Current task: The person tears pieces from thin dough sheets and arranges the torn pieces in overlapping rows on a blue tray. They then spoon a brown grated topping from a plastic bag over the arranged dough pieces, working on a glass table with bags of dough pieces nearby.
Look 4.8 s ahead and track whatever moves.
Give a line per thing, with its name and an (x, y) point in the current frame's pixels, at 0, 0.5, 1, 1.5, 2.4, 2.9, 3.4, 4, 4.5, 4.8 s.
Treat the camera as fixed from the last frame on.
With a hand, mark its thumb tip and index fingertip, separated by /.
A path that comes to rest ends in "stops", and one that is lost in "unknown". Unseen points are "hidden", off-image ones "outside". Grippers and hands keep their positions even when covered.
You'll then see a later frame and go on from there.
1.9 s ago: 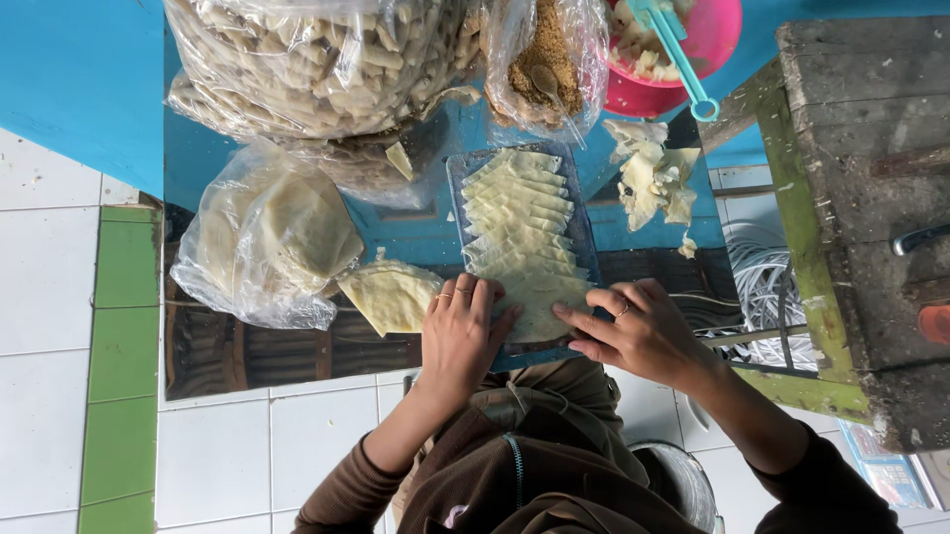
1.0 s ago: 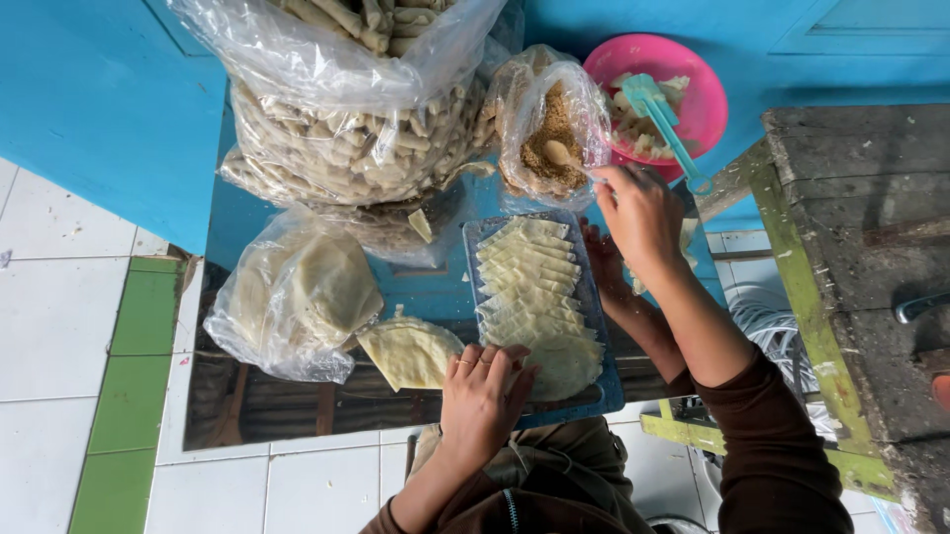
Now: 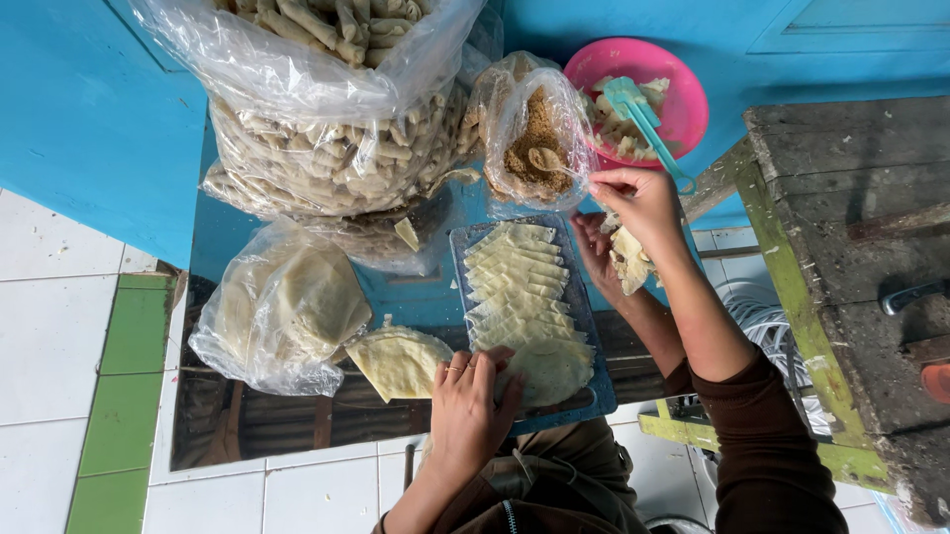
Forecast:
small clear plastic spoon: (552, 163) (555, 163) (578, 305) (562, 367) (572, 367) (541, 167) stops
left hand: (520, 377)/(506, 354) (518, 380)/(507, 356) (527, 400)/(508, 356) (516, 373)/(497, 345) (516, 375)/(496, 352) (517, 384)/(499, 351) (516, 399)/(496, 354) (519, 421)/(512, 377) (522, 392)/(523, 382) (519, 386)/(518, 377)
right hand: (593, 191)/(591, 177) (592, 187)/(593, 175) (644, 334)/(636, 319) (627, 388)/(624, 370) (636, 390)/(632, 382) (587, 214)/(584, 186) (603, 368)/(611, 345) (584, 387)/(598, 375) (572, 407)/(579, 398) (564, 400)/(580, 381)

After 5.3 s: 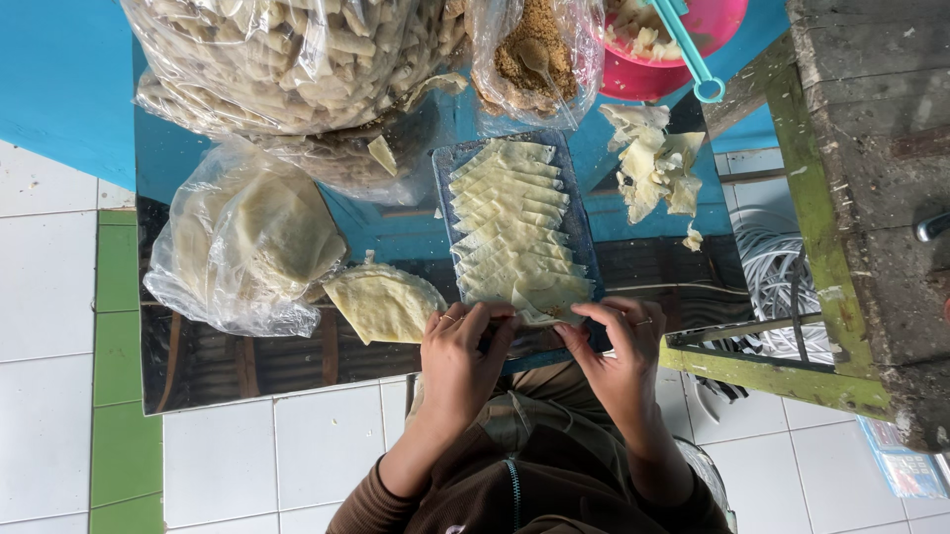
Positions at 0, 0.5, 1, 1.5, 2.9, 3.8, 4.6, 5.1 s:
thin pale dough wrapper: (545, 307) (541, 308) (551, 305) (549, 304) (531, 308) (528, 301) (526, 301) (523, 296)
left hand: (516, 320)/(508, 316) (511, 318)/(515, 309) (528, 323)/(527, 311) (527, 331)/(528, 312) (522, 329)/(518, 311) (518, 316)/(513, 306) (517, 309)/(505, 303) (519, 299)/(505, 293)
right hand: (561, 324)/(579, 310) (563, 315)/(582, 313) (584, 314)/(604, 295) (578, 304)/(592, 297) (538, 325)/(550, 304) (547, 316)/(541, 304) (541, 305)/(544, 293) (540, 294)/(545, 282)

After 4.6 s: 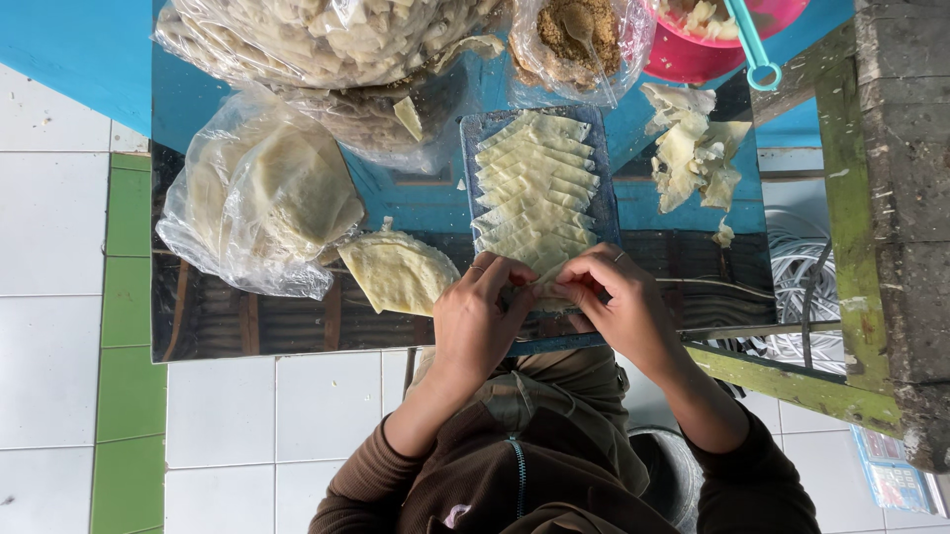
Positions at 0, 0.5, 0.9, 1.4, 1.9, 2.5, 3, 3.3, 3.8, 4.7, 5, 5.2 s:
thin pale dough wrapper: (545, 283) (542, 278) (551, 275) (550, 262) (551, 243) (632, 108) hidden hidden hidden hidden hidden hidden
left hand: (535, 291)/(524, 284) (538, 281)/(524, 274) (539, 285)/(538, 273) (541, 253)/(533, 245) (543, 257)/(523, 218) (525, 263)/(503, 242) (516, 268)/(497, 253) (512, 264)/(493, 246) (518, 268)/(501, 249) stops
right hand: (559, 289)/(564, 277) (560, 278)/(567, 266) (565, 286)/(566, 273) (569, 271)/(565, 256) (577, 256)/(566, 226) (672, 124)/(683, 108) outside (626, 54)/(637, 42) (625, 62)/(633, 43) (637, 64)/(635, 54) (625, 64)/(626, 50) (628, 62)/(623, 50)

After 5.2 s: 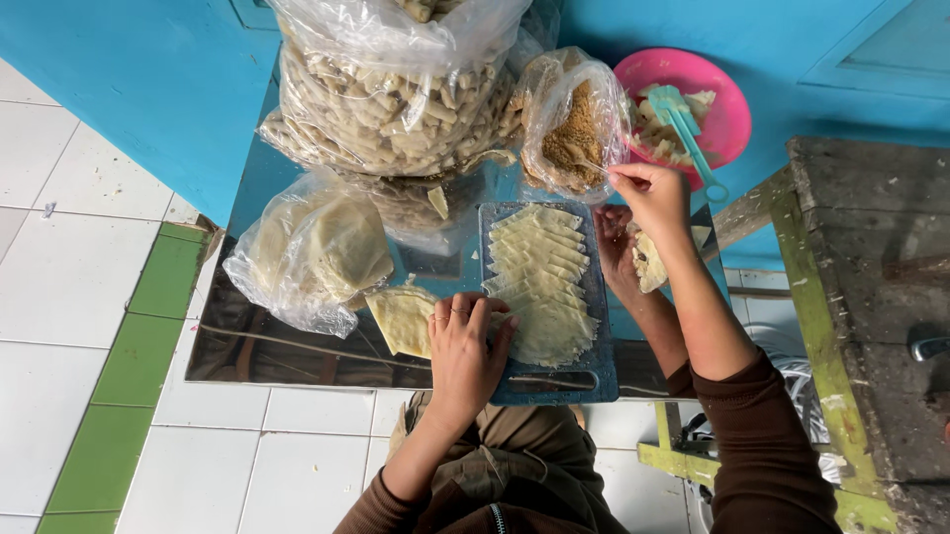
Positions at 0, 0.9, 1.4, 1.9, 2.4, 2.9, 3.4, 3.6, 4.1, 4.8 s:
small clear plastic spoon: (582, 162) (581, 286) (562, 343) (595, 229) (580, 164) stops
left hand: (514, 321)/(501, 307) (509, 328)/(494, 311) (509, 324)/(491, 316) (517, 329)/(504, 323) (523, 350)/(510, 319) (530, 356)/(525, 327) (527, 356)/(524, 328) (529, 358)/(529, 328) (523, 348)/(528, 334) (535, 343)/(533, 330)
right hand: (612, 177)/(608, 169) (644, 314)/(635, 299) (625, 365)/(620, 352) (659, 264)/(655, 256) (592, 302)/(610, 294) (580, 338)/(593, 335) (555, 348)/(567, 329) (553, 355)/(551, 333) (546, 375)/(548, 337) (558, 354)/(560, 333)

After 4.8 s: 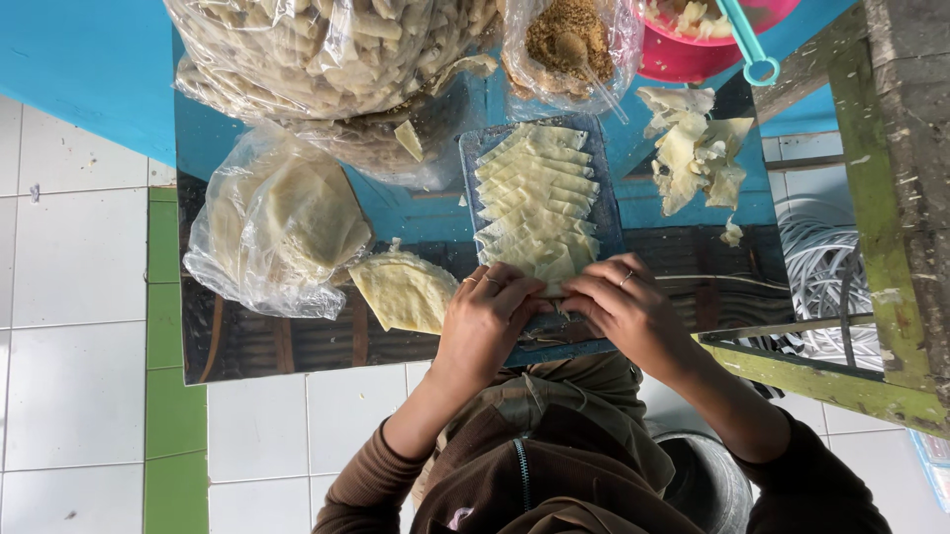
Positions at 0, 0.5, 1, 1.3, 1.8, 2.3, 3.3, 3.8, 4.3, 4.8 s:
thin pale dough wrapper: (552, 289) (541, 272) (543, 274) (550, 273) (546, 262) (540, 243) hidden hidden hidden hidden
left hand: (541, 301)/(537, 287) (541, 279)/(512, 265) (545, 285)/(533, 270) (542, 280)/(539, 269) (540, 270)/(534, 256) (526, 270)/(504, 248) (506, 271)/(494, 260) (518, 276)/(500, 253) stops
right hand: (570, 304)/(570, 283) (575, 285)/(566, 273) (577, 284)/(563, 265) (565, 272)/(566, 259) (577, 273)/(564, 256) (590, 267)/(559, 233) unknown

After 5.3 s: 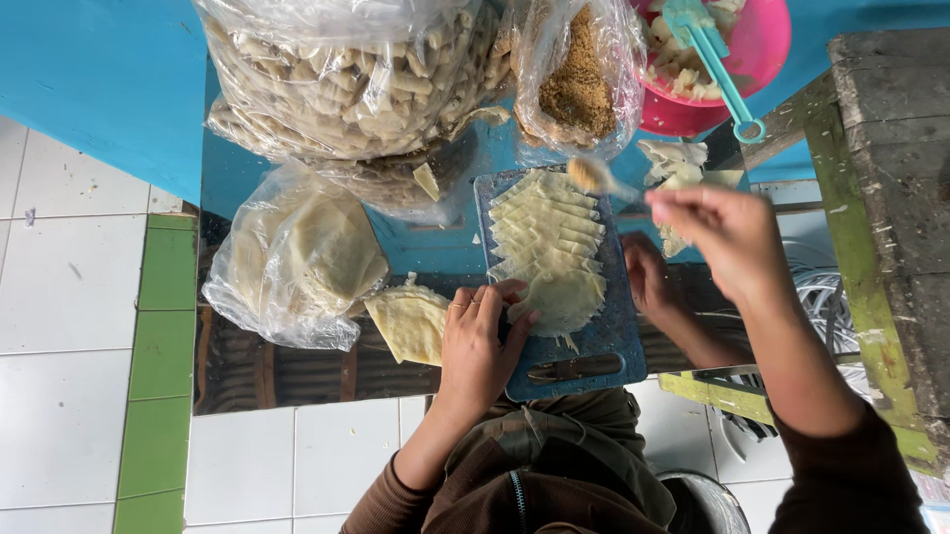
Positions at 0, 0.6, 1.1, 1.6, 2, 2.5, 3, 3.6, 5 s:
small clear plastic spoon: (597, 178) (570, 310) (587, 260) (583, 115) stops
left hand: (532, 315)/(519, 286) (552, 324)/(525, 280) (529, 316)/(515, 282) (544, 343)/(530, 302) (535, 320)/(536, 312) (537, 321)/(535, 313) (536, 329)/(543, 313) (533, 319)/(538, 308) (541, 300)/(536, 289)
right hand: (662, 214)/(655, 197) (639, 341)/(623, 329) (651, 282)/(648, 270) (602, 263)/(612, 249) (575, 352)/(585, 333) (615, 311)/(626, 304) (591, 294)/(606, 289) (554, 332)/(565, 302) (580, 304)/(569, 288)

